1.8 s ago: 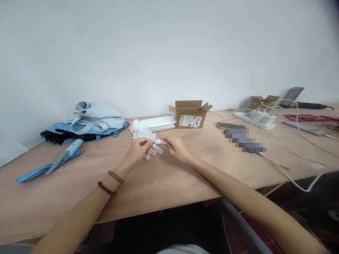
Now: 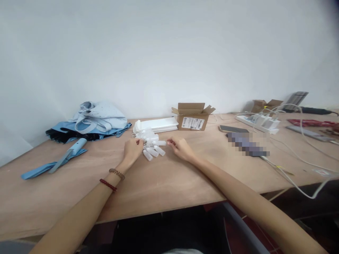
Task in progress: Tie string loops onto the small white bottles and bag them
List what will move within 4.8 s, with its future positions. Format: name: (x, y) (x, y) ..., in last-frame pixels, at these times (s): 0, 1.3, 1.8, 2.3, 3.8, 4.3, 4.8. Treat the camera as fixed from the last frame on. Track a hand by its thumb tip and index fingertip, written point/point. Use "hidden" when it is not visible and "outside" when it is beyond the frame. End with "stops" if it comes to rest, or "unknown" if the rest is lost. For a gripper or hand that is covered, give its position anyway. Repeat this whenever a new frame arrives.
white padded mailer bag: (157, 123) (156, 123) (152, 121) (159, 131) (186, 140) (186, 140) (183, 142)
left hand: (143, 140)/(144, 147) (144, 141)/(146, 140) (135, 132)/(139, 138) (137, 136)/(136, 136) (140, 143)/(133, 140) (136, 140)/(133, 139) (147, 135)/(141, 129)
right hand: (169, 143)/(166, 143) (169, 130)/(166, 129) (167, 130)/(161, 125) (169, 146)/(166, 143) (176, 141)/(173, 130) (175, 143)/(173, 132) (171, 146)/(169, 134)

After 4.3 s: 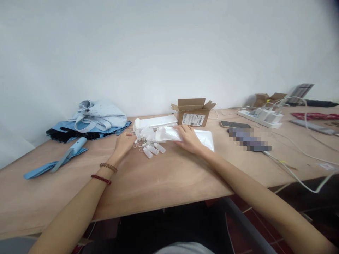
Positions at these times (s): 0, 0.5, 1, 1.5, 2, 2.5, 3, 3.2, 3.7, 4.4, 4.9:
left hand: (136, 138)/(133, 136) (147, 133)/(140, 126) (152, 133)/(146, 133) (153, 138)/(155, 137) (146, 139)/(147, 135) (146, 137)/(146, 135) (151, 140)/(152, 138) (157, 142)/(157, 139) (162, 142)/(164, 140) (164, 147)/(164, 146) (150, 137)/(154, 137)

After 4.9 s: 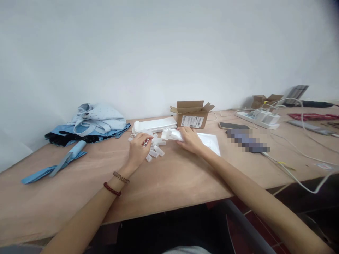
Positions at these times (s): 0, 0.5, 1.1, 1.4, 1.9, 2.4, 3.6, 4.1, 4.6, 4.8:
white padded mailer bag: (191, 139) (188, 144) (184, 147) (183, 147) (177, 150) (173, 151) (190, 134) stops
left hand: (149, 140)/(153, 140) (154, 142)/(156, 142) (159, 148)/(166, 148) (155, 143)/(154, 135) (163, 148)/(162, 149) (159, 148)/(159, 147) (173, 133)/(170, 134) (167, 129)/(165, 127) (156, 128)/(157, 128) (156, 127)/(158, 127)
right hand: (178, 141)/(177, 131) (175, 144)/(172, 136) (171, 151)/(167, 141) (172, 148)/(167, 137) (168, 154)/(163, 140) (165, 157)/(158, 138) (181, 138)/(183, 131) (183, 141)/(180, 134) (181, 139)/(176, 133) (181, 140)/(177, 134)

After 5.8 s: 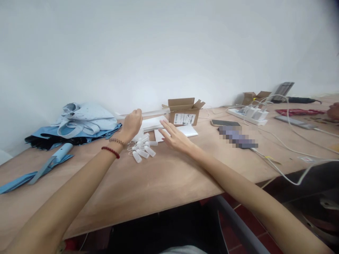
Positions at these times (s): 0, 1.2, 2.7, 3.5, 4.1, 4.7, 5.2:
white padded mailer bag: (142, 114) (163, 142) (175, 139) (174, 138) (172, 139) (176, 138) (176, 138)
left hand: (140, 116)/(140, 115) (147, 139)/(148, 136) (118, 137)/(124, 135) (137, 136)/(142, 132) (144, 141)/(153, 139) (126, 142)/(129, 143) (127, 140)/(128, 143)
right hand: (164, 138)/(157, 130) (160, 153)/(153, 134) (168, 142)/(163, 132) (166, 141)/(163, 131) (163, 142)/(160, 133) (167, 139)/(165, 130) (167, 139)/(165, 130)

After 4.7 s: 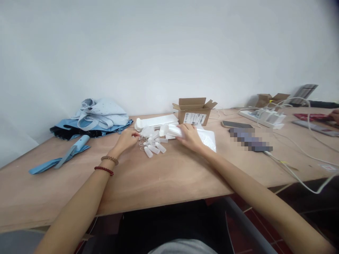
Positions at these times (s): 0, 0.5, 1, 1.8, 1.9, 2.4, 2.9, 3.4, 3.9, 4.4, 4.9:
white padded mailer bag: (189, 135) (189, 135) (188, 136) (185, 136) (185, 135) (186, 136) (186, 135) (186, 136) (184, 137) (182, 137) (180, 139)
left hand: (138, 137)/(141, 138) (139, 135)/(140, 138) (141, 128)/(142, 131) (153, 135)/(158, 134) (144, 131)/(149, 131) (139, 139)/(141, 137) (138, 133)/(139, 135) (150, 134)/(151, 136) (159, 140)/(162, 141) (156, 134)/(153, 135) (164, 140)/(159, 142)
right hand: (178, 136)/(176, 128) (178, 137)/(176, 128) (177, 137)/(175, 128) (174, 140)/(171, 131) (175, 139)/(172, 130) (176, 139)/(173, 130) (176, 139)/(173, 130) (176, 139)/(173, 130) (173, 143)/(168, 134) (173, 142)/(168, 133) (173, 147)/(166, 132)

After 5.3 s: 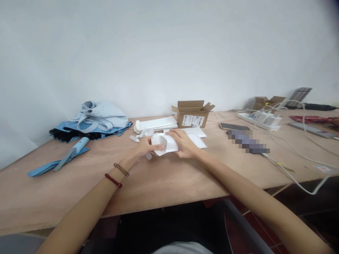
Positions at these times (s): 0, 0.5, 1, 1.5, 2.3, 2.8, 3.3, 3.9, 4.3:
white padded mailer bag: (178, 143) (177, 144) (176, 139) (182, 133) (192, 143) stops
left hand: (164, 146)/(162, 143) (165, 147)/(162, 141) (159, 134)/(160, 136) (163, 140)/(163, 134) (173, 149)/(169, 135) (177, 161)/(175, 156) (175, 158)/(173, 156) stops
right hand: (172, 149)/(165, 135) (171, 151)/(162, 136) (173, 142)/(164, 133) (173, 138)/(166, 134) (174, 137)/(172, 131) (174, 142)/(172, 136) (173, 139)/(171, 138) (176, 138)/(179, 139) (183, 137)/(183, 137)

